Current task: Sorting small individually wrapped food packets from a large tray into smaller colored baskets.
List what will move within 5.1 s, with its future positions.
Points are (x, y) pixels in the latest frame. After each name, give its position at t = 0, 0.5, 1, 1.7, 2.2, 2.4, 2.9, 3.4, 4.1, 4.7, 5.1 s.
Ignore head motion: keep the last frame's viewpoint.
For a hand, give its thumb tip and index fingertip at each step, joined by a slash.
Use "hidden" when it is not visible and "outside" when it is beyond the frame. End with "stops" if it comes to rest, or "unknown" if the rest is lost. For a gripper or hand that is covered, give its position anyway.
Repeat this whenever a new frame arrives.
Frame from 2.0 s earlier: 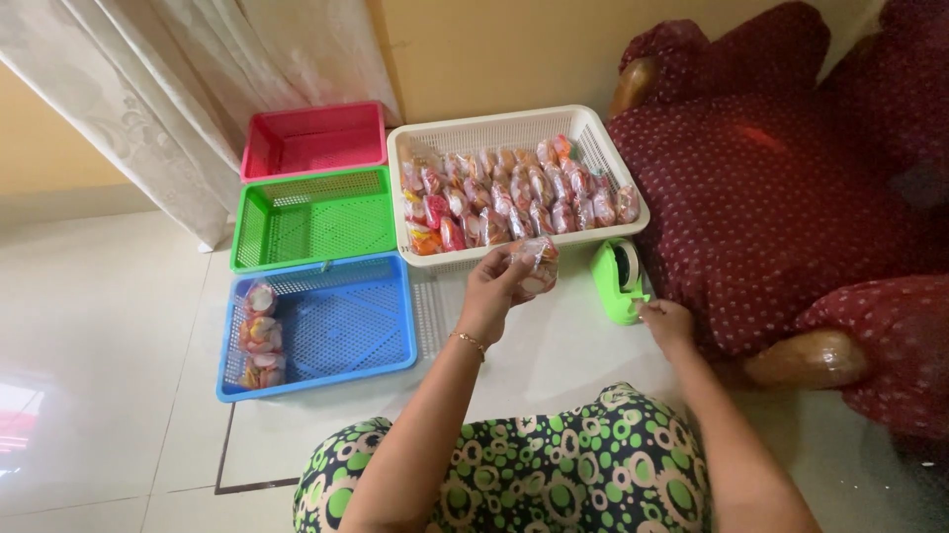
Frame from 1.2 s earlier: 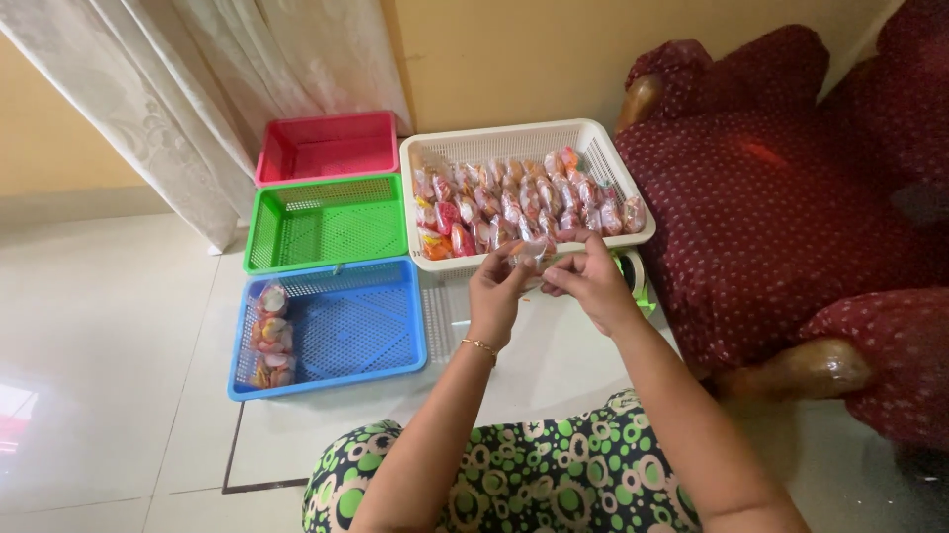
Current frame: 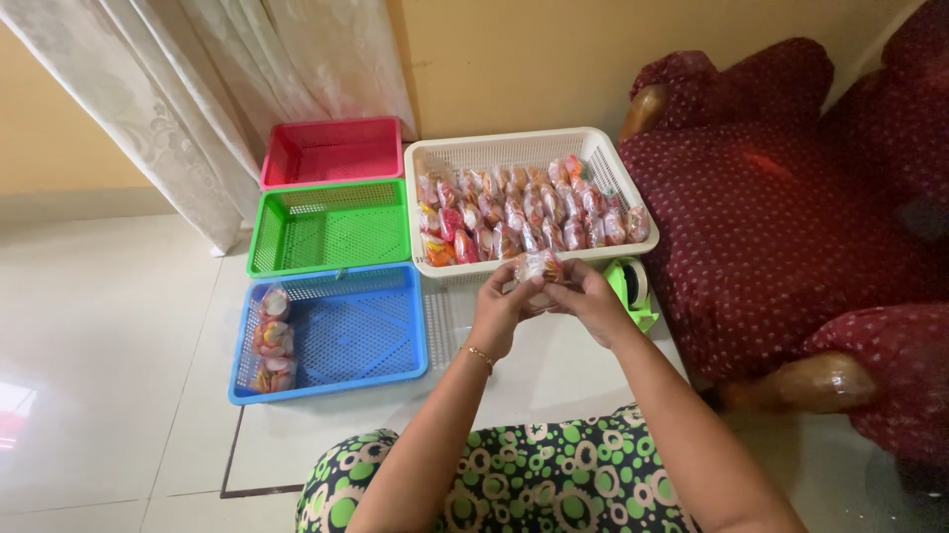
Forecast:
clear packet of reddish snacks: (537, 274) (549, 239) (531, 171) (511, 191) (511, 188) (509, 184) hidden hidden hidden hidden hidden
clear packet of white and red snack discs: (274, 303) (274, 303) (274, 303) (274, 303) (274, 303) (274, 303) (274, 303) (268, 304) (299, 299) (459, 300) (504, 310)
left hand: (543, 276)/(533, 264) (544, 251)/(531, 227) (493, 204)/(496, 183) (504, 213)/(496, 192) (504, 212)/(494, 189) (494, 215)/(491, 194) (256, 321)/(257, 311) (262, 314)/(257, 289) (280, 286)/(276, 282) (454, 287)/(433, 218) (513, 316)/(508, 293)
right hand: (542, 284)/(549, 271) (550, 269)/(556, 231) (523, 185)/(536, 159) (511, 194)/(513, 185) (508, 187)/(516, 179) (508, 181)/(512, 160) (380, 282)/(371, 277) (294, 302)/(276, 285) (307, 276)/(319, 270) (448, 270)/(458, 270) (491, 281)/(487, 275)

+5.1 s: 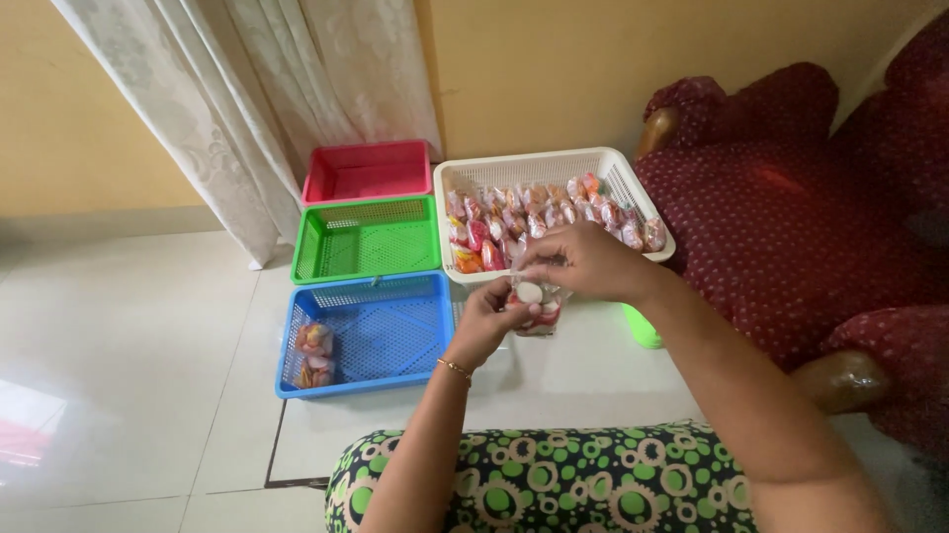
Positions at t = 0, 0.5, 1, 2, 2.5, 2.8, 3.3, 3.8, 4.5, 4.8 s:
clear packet of white and red snack discs: (535, 305) (536, 315) (536, 320) (530, 317) (524, 303) (523, 303) (521, 319) (520, 323) (521, 323) (524, 315)
left hand: (544, 312)/(537, 292) (532, 293)/(533, 300) (530, 297)/(531, 300) (527, 294)/(521, 294) (513, 285)/(511, 289) (505, 285)/(505, 289) (510, 280)/(509, 277) (509, 282)/(507, 284) (509, 277)/(508, 269) (500, 265)/(508, 262)
right hand: (525, 276)/(521, 271) (522, 282)/(509, 281) (537, 292)/(532, 283) (537, 279)/(527, 293) (534, 265)/(535, 266) (515, 280)/(519, 272) (518, 285)/(521, 282) (523, 294)/(520, 292) (519, 302)/(521, 295) (522, 293)/(527, 287)

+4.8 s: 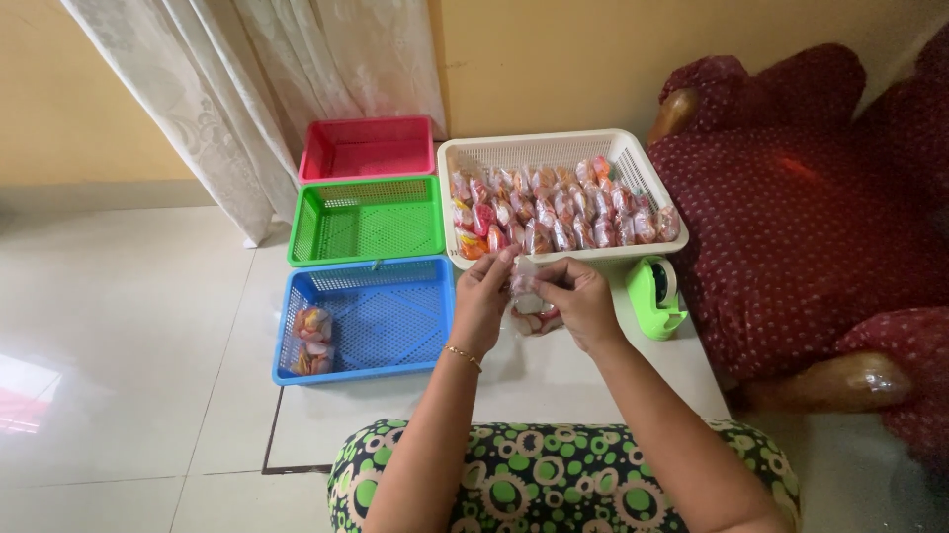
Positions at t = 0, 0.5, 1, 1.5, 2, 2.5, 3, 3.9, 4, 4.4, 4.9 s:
clear packet of white and red snack discs: (534, 306) (538, 305) (538, 314) (533, 298) (540, 296) (539, 299) (543, 278) (579, 257) stops
left hand: (511, 255)/(519, 251) (536, 280)/(530, 272) (523, 281)/(528, 267) (531, 276)/(521, 253) (538, 280)/(535, 269) (526, 282)/(530, 269) (547, 278)/(539, 263) (573, 254)/(567, 249) stops
right hand: (531, 284)/(536, 277) (541, 275)/(543, 257) (542, 278)/(539, 268) (536, 283)/(538, 270) (544, 279)/(547, 265) (547, 284)/(544, 267) (553, 276)/(554, 270) (664, 243)/(668, 236) (684, 263)/(687, 261) (666, 308)/(674, 310) (672, 322)/(680, 321)

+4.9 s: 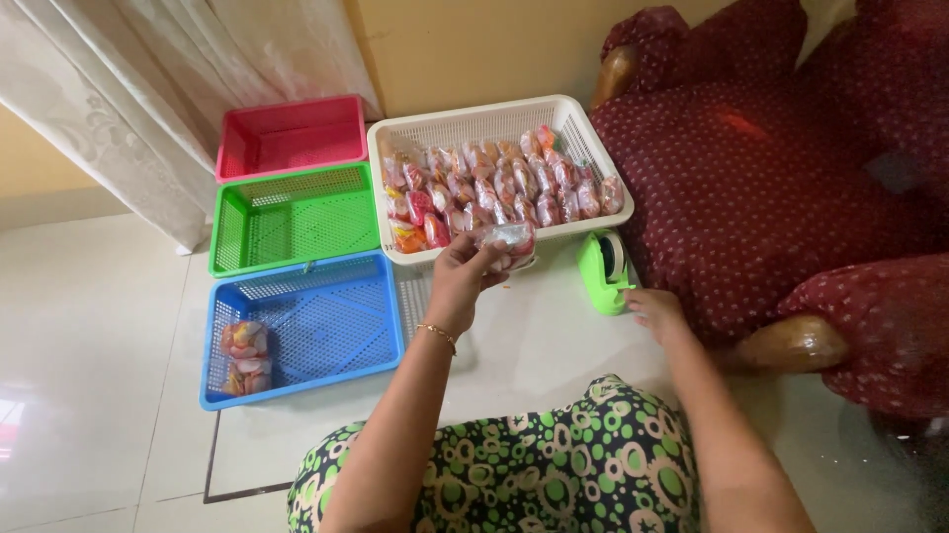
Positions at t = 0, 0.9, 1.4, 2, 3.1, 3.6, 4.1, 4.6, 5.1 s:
clear packet of white and red snack discs: (507, 246) (499, 241) (493, 238) (501, 236) (507, 224) (500, 239) (513, 232) (517, 141) (506, 162)
left hand: (502, 244)/(496, 239) (494, 239)/(488, 232) (490, 237)/(483, 229) (499, 243)/(484, 222) (481, 231)/(491, 228) (491, 246)/(480, 239) (498, 242)/(486, 225) (491, 196)/(486, 173) (504, 197)/(487, 170)
right hand: (620, 294)/(629, 292) (574, 267)/(572, 254) (511, 248)/(509, 220) (509, 237)/(518, 199) (495, 242)/(505, 220) (499, 247)/(509, 245) (515, 238)/(520, 208) (518, 149)/(524, 111) (502, 165)/(499, 157)

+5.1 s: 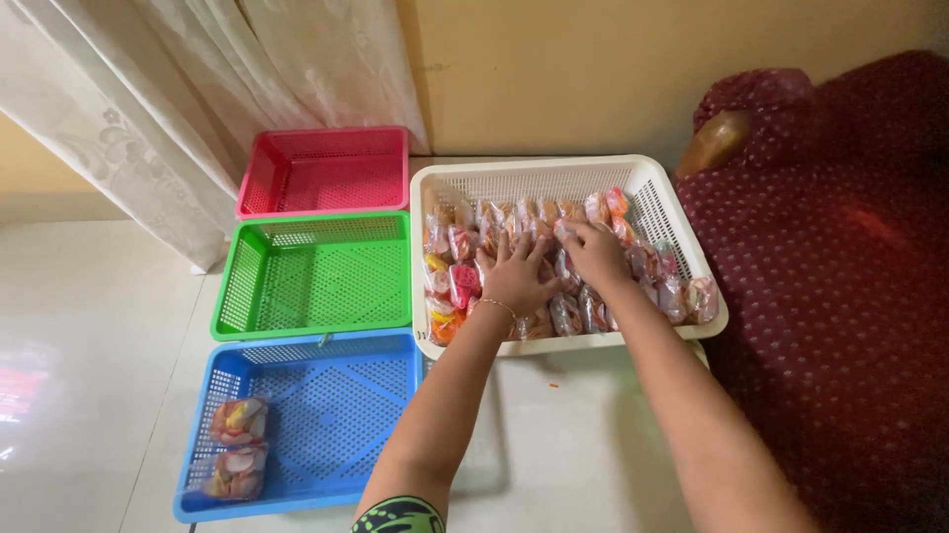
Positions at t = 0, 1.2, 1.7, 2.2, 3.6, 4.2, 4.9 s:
clear packet of yellow and orange snack discs: (239, 420) (239, 420) (239, 420) (274, 417) (520, 458) (540, 462) (540, 477)
left hand: (564, 281)/(545, 241) (275, 377)/(275, 359) (207, 416)/(199, 419) (263, 385)/(258, 389) (526, 432)/(520, 424) (523, 439)/(531, 422) (558, 456)/(543, 449)
right hand: (564, 236)/(561, 224) (413, 332)/(401, 320) (294, 437)/(284, 433) (266, 451)/(282, 370) (538, 410)/(531, 384) (571, 410)/(562, 404) (547, 433)/(537, 412)

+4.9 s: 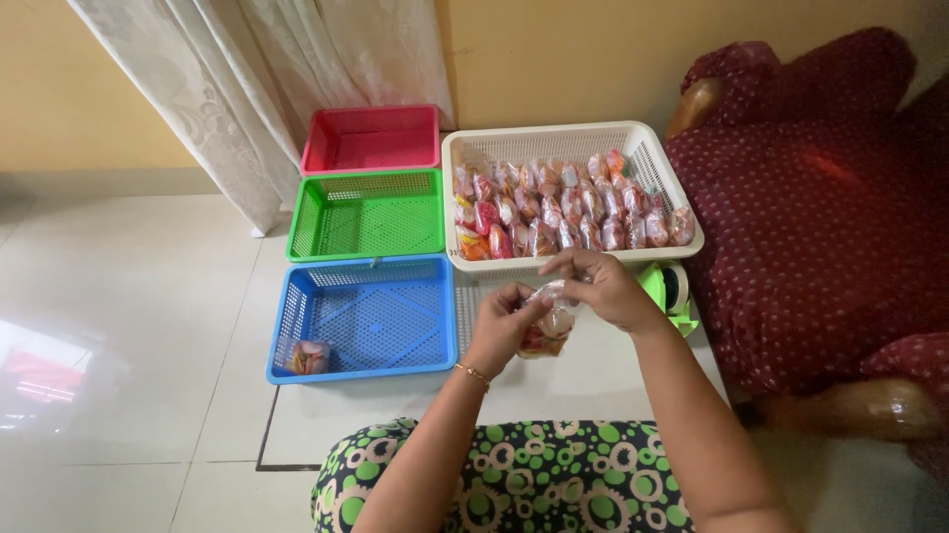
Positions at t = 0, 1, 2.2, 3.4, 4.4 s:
clear packet of yellow and orange snack discs: (547, 323) (536, 321) (538, 314) (536, 298) (546, 280)
left hand: (560, 302)/(550, 303) (518, 275)/(515, 267) (537, 280)/(535, 268) (528, 284)/(534, 270) (556, 284)/(541, 251)
right hand: (552, 290)/(545, 272) (528, 288)/(532, 276) (539, 282)/(542, 266) (540, 280)/(543, 268) (565, 277)/(565, 265)

